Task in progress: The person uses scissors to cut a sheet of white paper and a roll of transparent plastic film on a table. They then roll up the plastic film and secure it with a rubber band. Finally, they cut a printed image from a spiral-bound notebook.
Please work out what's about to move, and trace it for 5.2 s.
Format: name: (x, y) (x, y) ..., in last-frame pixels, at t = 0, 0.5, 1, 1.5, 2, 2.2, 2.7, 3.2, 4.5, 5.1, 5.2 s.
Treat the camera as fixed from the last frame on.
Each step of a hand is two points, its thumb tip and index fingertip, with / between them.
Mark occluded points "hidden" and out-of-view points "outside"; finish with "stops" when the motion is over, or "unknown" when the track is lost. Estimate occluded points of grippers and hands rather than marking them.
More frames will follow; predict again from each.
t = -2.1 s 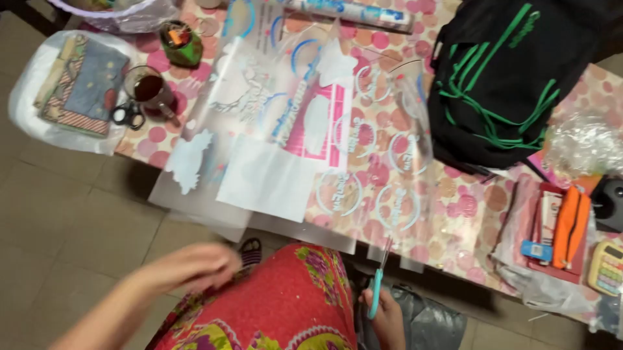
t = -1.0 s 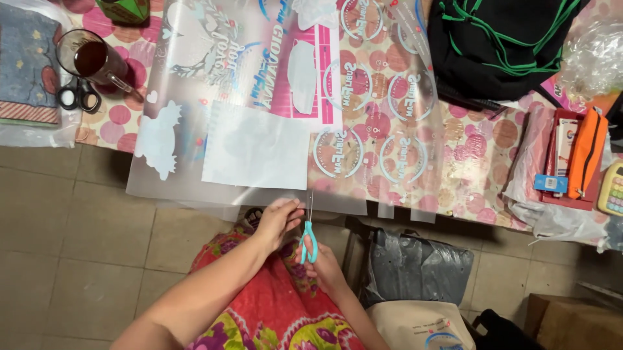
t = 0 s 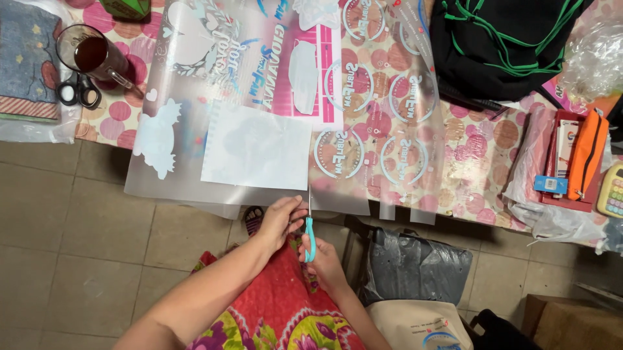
turquoise-handled scissors: (310, 225) (311, 213) (312, 201) (314, 182) (315, 165) (316, 162) (332, 161) (337, 145) (352, 139) (361, 124) (356, 122)
translucent film sheet with white rectangle and printed designs: (245, 99) (243, 102) (243, 101) (245, 98) (244, 98) (246, 99) (244, 100) (249, 88) (251, 86) (248, 91) (246, 92)
left hand: (300, 198)/(301, 201) (302, 204)/(302, 209) (302, 209)/(300, 215) (303, 211)/(300, 218) (307, 214)/(302, 220) (307, 217)/(303, 222) (291, 197)/(297, 198) (303, 208)/(305, 205) (318, 209)/(318, 207) (321, 209)/(324, 202) (321, 209)/(320, 207)
right hand: (303, 236)/(302, 250) (305, 220)/(299, 238) (307, 208)/(302, 227) (308, 189)/(305, 207) (311, 173)/(308, 189) (311, 168)/(310, 186) (332, 163)/(331, 187) (338, 156)/(342, 171) (359, 148)/(364, 159) (372, 131)/(386, 131) (367, 128)/(378, 132)

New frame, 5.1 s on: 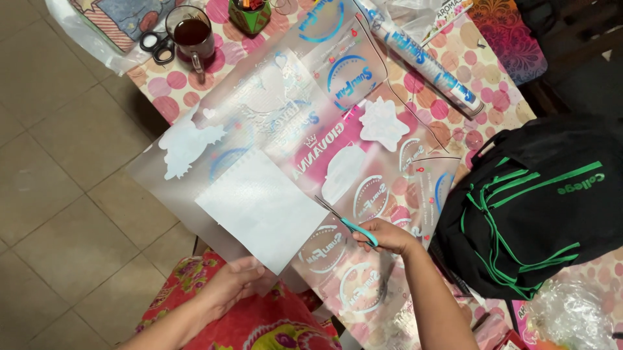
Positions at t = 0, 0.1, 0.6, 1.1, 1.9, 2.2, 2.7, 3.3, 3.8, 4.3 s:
turquoise-handled scissors: (348, 224) (344, 220) (340, 218) (330, 212) (302, 217) (304, 206) (307, 189) (310, 169) (310, 166) (316, 156)
translucent film sheet with white rectangle and printed designs: (273, 154) (271, 153) (271, 154) (273, 157) (270, 156) (268, 153) (271, 150) (265, 150) (260, 149) (259, 144)
left hand: (265, 271)/(272, 266) (265, 271)/(265, 269) (265, 275)/(269, 266) (262, 278)/(267, 269) (261, 270)/(264, 270) (261, 264)/(262, 272) (250, 258)/(247, 266) (240, 261)/(236, 271) (233, 259)/(230, 267) (230, 260)/(225, 267)
right hand: (352, 236)/(363, 245) (350, 231)/(356, 240) (346, 230)/(354, 241) (333, 222)/(340, 233) (291, 206)/(289, 217) (286, 205)/(284, 214) (291, 196)/(287, 200) (299, 181)/(292, 178) (296, 168)/(292, 170) (301, 166)/(303, 177)

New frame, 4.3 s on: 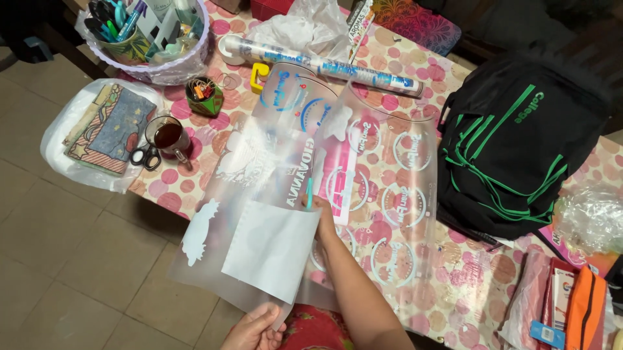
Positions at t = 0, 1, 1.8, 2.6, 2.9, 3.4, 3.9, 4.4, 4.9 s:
turquoise-handled scissors: (311, 185) (308, 184) (299, 198) (303, 190) (303, 189) (309, 188) (327, 173) (347, 181) (327, 288)
translucent film sheet with white rectangle and printed designs: (260, 196) (263, 193) (259, 196) (265, 194) (266, 195) (263, 196) (263, 195) (265, 194) (275, 196)
right hand: (303, 199)/(308, 207) (302, 191)/(298, 203) (297, 201)/(286, 215) (298, 198)/(294, 210) (297, 199)/(295, 208) (303, 199)/(304, 209) (329, 186)/(335, 196) (350, 191)/(356, 200) (327, 308)/(327, 312)

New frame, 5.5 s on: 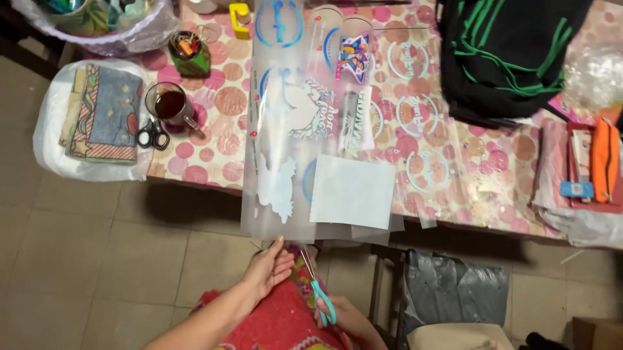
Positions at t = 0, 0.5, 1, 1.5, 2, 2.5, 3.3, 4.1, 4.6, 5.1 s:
turquoise-handled scissors: (317, 289) (320, 288) (319, 262) (320, 260) (319, 248) (320, 238) (318, 228) (317, 206) (316, 198) (313, 199)
translucent film sheet with white rectangle and printed designs: (313, 141) (325, 145) (332, 147) (333, 146) (331, 145) (329, 147) (323, 148) (324, 151) (322, 152) (318, 153)
left hand: (281, 236)/(288, 250) (302, 230)/(305, 232) (309, 235)/(310, 238) (315, 235)/(313, 239) (313, 237)/(310, 244) (311, 239)/(309, 244) (304, 240)/(300, 242) (306, 247)/(299, 252) (305, 250)/(300, 253) (301, 249)/(296, 253)
right hand: (315, 297)/(318, 320) (320, 294)/(312, 312) (317, 268)/(308, 285) (317, 267)/(313, 284) (316, 254)/(311, 270) (317, 243)/(311, 259) (314, 228)/(308, 250) (310, 211)/(317, 230) (309, 203)/(307, 222) (306, 203)/(306, 219)

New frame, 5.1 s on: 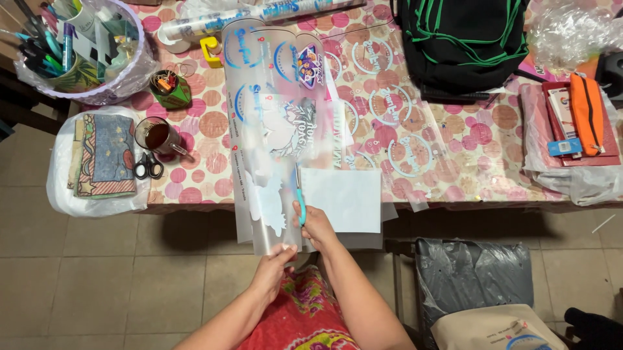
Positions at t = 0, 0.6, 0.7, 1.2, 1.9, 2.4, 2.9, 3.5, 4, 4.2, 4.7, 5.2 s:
turquoise-handled scissors: (300, 196) (361, 224) (389, 234) (439, 210) (483, 188) (382, 190) (375, 186) (372, 172) (368, 161) (367, 160) (368, 158) (375, 154)
translucent film sheet with white rectangle and printed designs: (297, 154) (298, 152) (299, 153) (322, 150) (357, 150) (362, 146) (358, 142) (353, 134) (346, 138) (343, 140) stops
left hand: (296, 246)/(291, 250) (304, 257)/(305, 262) (299, 227)/(301, 231) (316, 167)/(312, 169) (353, 117)/(351, 91) (366, 110)/(359, 95) (362, 107)/(348, 97) (348, 101)/(351, 97) (341, 109)/(341, 103) (338, 112)/(338, 106) (337, 117)/(338, 111) (338, 118)/(340, 114)
right hand: (293, 201)/(296, 217) (341, 226)/(356, 225) (361, 231)/(387, 231) (411, 219)/(430, 209) (466, 202)/(484, 191) (379, 195)/(368, 204) (372, 187)/(359, 201) (370, 174)/(355, 186) (362, 162)/(351, 173) (363, 159)/(351, 170) (362, 158)/(350, 168) (368, 151)/(355, 163)

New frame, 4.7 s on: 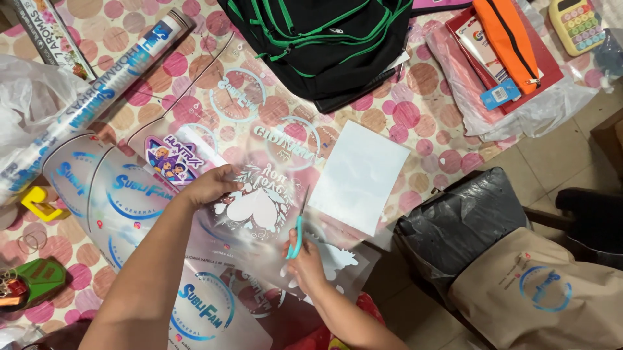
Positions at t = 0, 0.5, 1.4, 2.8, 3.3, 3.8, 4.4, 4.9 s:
turquoise-handled scissors: (299, 224) (305, 212) (349, 204) (358, 192) (361, 189) (364, 192) (364, 195) (347, 190)
translucent film sheet with white rectangle and printed designs: (267, 209) (268, 209) (277, 203) (281, 201) (289, 205) (292, 208) (293, 206) (286, 203)
left hand: (242, 186)/(240, 176) (245, 187)/(244, 175) (250, 180)/(251, 167) (329, 199)/(326, 207) (341, 204)/(339, 205) (361, 230)/(341, 215) (325, 221)/(326, 223) (323, 220)/(324, 224)
right hand: (293, 231)/(286, 247) (295, 217)/(290, 234) (348, 210)/(361, 228) (364, 198)/(375, 211) (367, 189)/(382, 207) (369, 195)/(386, 209) (370, 198)/(386, 212) (350, 193)/(361, 208)

